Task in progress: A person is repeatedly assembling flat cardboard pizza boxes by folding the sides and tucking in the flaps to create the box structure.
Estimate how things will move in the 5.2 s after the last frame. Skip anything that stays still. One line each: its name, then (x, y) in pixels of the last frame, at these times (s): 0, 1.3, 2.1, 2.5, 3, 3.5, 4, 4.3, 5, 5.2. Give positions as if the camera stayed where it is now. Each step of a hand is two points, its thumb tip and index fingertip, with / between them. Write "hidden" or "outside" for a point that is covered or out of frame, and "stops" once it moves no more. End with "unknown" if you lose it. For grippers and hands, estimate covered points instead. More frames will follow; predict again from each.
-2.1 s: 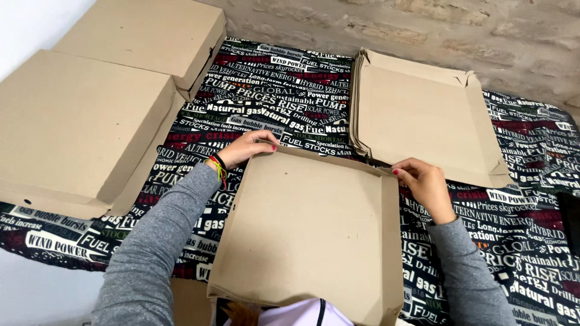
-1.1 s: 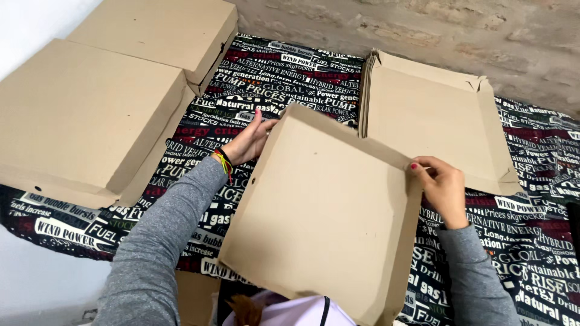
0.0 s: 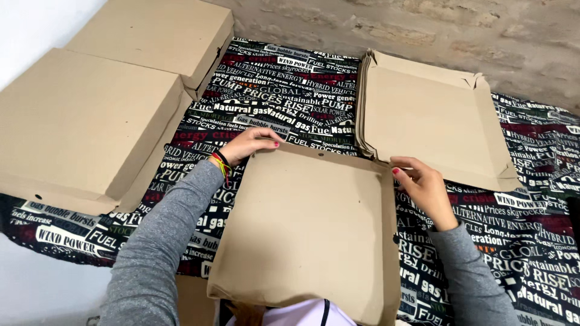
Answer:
cardboard pizza box base with holes: (308, 228) (305, 227) (307, 227) (301, 152) (279, 88) (283, 85) (271, 78) stops
cardboard pizza box lid: (433, 120) (433, 120) (433, 120) (433, 120) (433, 120) (434, 117) (424, 136) (348, 186) (339, 213) (335, 215)
left hand: (279, 144)/(283, 140) (273, 139)/(278, 138) (263, 136)/(270, 133) (218, 101)/(223, 99) (214, 98)/(217, 96) (232, 110)/(217, 87) (285, 136)/(290, 139) (278, 127)/(297, 133) (281, 139)/(278, 118) (278, 130)/(280, 122)
right hand: (393, 172)/(390, 160) (392, 179)/(389, 166) (393, 176)/(392, 161) (412, 164)/(409, 154) (406, 166)/(406, 157) (411, 163)/(408, 157) (418, 166)/(410, 164) (342, 281)/(326, 263) (419, 144)/(414, 139) (417, 144)/(409, 139)

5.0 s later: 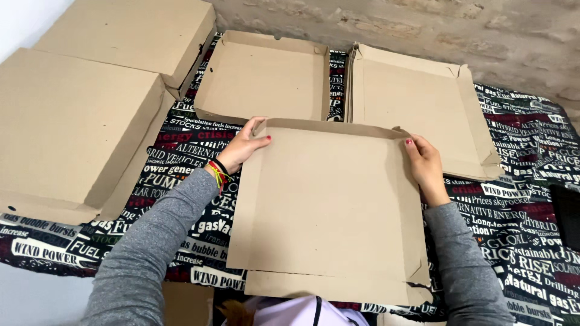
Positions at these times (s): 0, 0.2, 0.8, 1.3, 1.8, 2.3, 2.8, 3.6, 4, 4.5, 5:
cardboard pizza box lid: (331, 210) (327, 213) (328, 211) (322, 166) (315, 212) (310, 216) (326, 201) (321, 195) (347, 121) (312, 179) (316, 204)
left hand: (270, 136)/(266, 115) (267, 128)/(268, 119) (267, 122)/(272, 115) (244, 118)/(237, 107) (269, 133)/(271, 128) (267, 134)/(268, 130) (234, 110)/(268, 118) (225, 103)/(262, 105) (245, 113)/(259, 109) (244, 115)/(246, 99) (260, 129)/(265, 114)
right hand: (408, 138)/(404, 132) (407, 138)/(399, 132) (400, 151)/(398, 146) (415, 180)/(414, 182) (399, 146)/(395, 140) (390, 147)/(386, 138) (406, 150)/(406, 147) (383, 169)/(379, 169) (392, 152)/(396, 145) (401, 151)/(392, 135) (398, 147)/(395, 134)

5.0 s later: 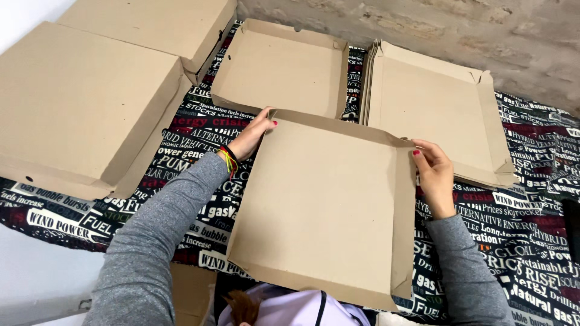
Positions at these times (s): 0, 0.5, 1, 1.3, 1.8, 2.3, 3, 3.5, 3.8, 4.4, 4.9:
cardboard pizza box base with holes: (283, 70) (283, 70) (283, 70) (283, 70) (283, 70) (283, 70) (283, 70) (283, 70) (283, 70) (271, 141) (282, 162)
cardboard pizza box lid: (328, 204) (323, 207) (322, 208) (341, 197) (371, 152) (325, 210) (325, 211) (326, 203) (350, 174) (470, 63) (339, 109)
left hand: (276, 123)/(282, 109) (278, 126)/(285, 112) (277, 117)/(285, 107) (270, 112)/(274, 100) (268, 123)/(272, 116) (283, 134)/(281, 110) (282, 126)/(285, 107) (254, 39)/(293, 39) (273, 84)/(282, 75) (269, 191)/(278, 196) (133, 135)/(162, 71)
right hand: (416, 153)/(414, 139) (404, 154)/(399, 142) (399, 164)/(400, 150) (426, 165)/(427, 150) (451, 161)/(464, 146) (415, 152)/(408, 143) (415, 153)/(407, 141) (398, 176)/(396, 161) (443, 168)/(443, 147) (495, 158)/(511, 141) (437, 167)/(466, 165)

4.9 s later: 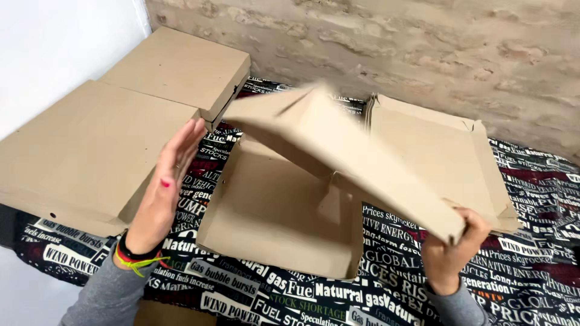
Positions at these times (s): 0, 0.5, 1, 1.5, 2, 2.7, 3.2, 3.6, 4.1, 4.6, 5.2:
cardboard pizza box base with holes: (283, 206) (283, 206) (283, 206) (283, 206) (289, 207) (270, 172) hidden hidden hidden hidden hidden
cardboard pizza box lid: (340, 154) (300, 216) (287, 193) (291, 192) (287, 200) (269, 166) (115, 136) (94, 147) (80, 151) (117, 141) (117, 141)
left hand: (166, 178)/(191, 125) (233, 312)/(241, 225) (225, 234)/(215, 190) (221, 242)/(229, 218) (222, 227)/(220, 205) (189, 209)/(172, 177) (30, 192)/(37, 163) (10, 197)/(2, 175) (167, 190)/(167, 163) (220, 198)/(220, 171) (325, 208)/(332, 198)
right hand: (434, 209)/(459, 208) (389, 247)/(395, 246) (360, 267)/(355, 231) (346, 277)/(335, 249) (359, 250)/(360, 226) (359, 274)/(371, 217) (383, 273)/(388, 230) (386, 273)/(387, 238) (384, 276)/(383, 242) (395, 252)/(385, 242) (390, 196)/(386, 190)

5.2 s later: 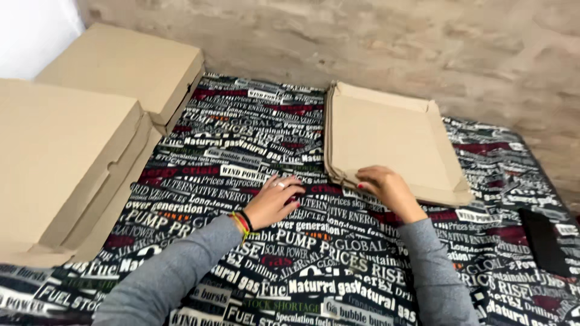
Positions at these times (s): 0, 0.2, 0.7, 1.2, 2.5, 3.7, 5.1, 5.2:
cardboard pizza box blank: (391, 140) (391, 140) (390, 139) (387, 140) (305, 219) (298, 232) (296, 225) (293, 235)
left hand: (298, 203)/(304, 191) (299, 205)/(304, 193) (298, 203)/(303, 192) (297, 191)/(301, 188) (231, 161)/(245, 160) (247, 152)/(246, 142) (239, 161)/(244, 157) (245, 165)/(249, 157)
right hand: (360, 183)/(356, 177) (361, 187)/(357, 177) (372, 183)/(363, 175) (382, 164)/(377, 161) (385, 225)/(373, 203) (363, 152)/(350, 151) (365, 167)/(363, 156) (364, 163)/(361, 152)

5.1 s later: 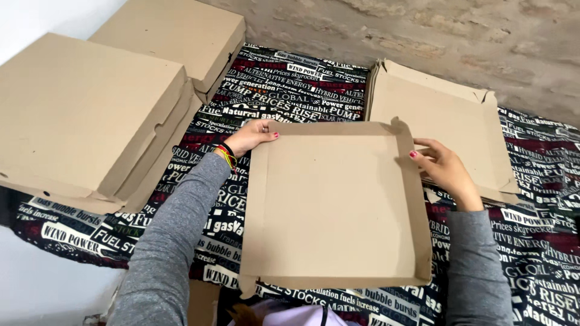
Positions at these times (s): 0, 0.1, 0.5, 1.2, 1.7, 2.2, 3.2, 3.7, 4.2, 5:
cardboard pizza box blank: (333, 205) (330, 214) (329, 216) (337, 215) (339, 181) (332, 187) (349, 148) (322, 203) (325, 215) (340, 151)
left hand: (279, 136)/(284, 131) (284, 140)/(289, 133) (285, 141)/(290, 134) (271, 113)/(284, 114) (286, 148)/(293, 123) (290, 147)/(295, 124) (262, 111)/(264, 98) (272, 130)/(278, 106) (277, 148)/(291, 124) (263, 111)/(268, 107)
right hand: (413, 154)/(411, 142) (412, 150)/(410, 137) (419, 152)/(416, 143) (409, 154)/(409, 147) (428, 152)/(428, 146) (417, 157)/(413, 152) (418, 164)/(416, 151) (439, 151)/(402, 141) (404, 170)/(394, 159) (421, 160)/(429, 139)

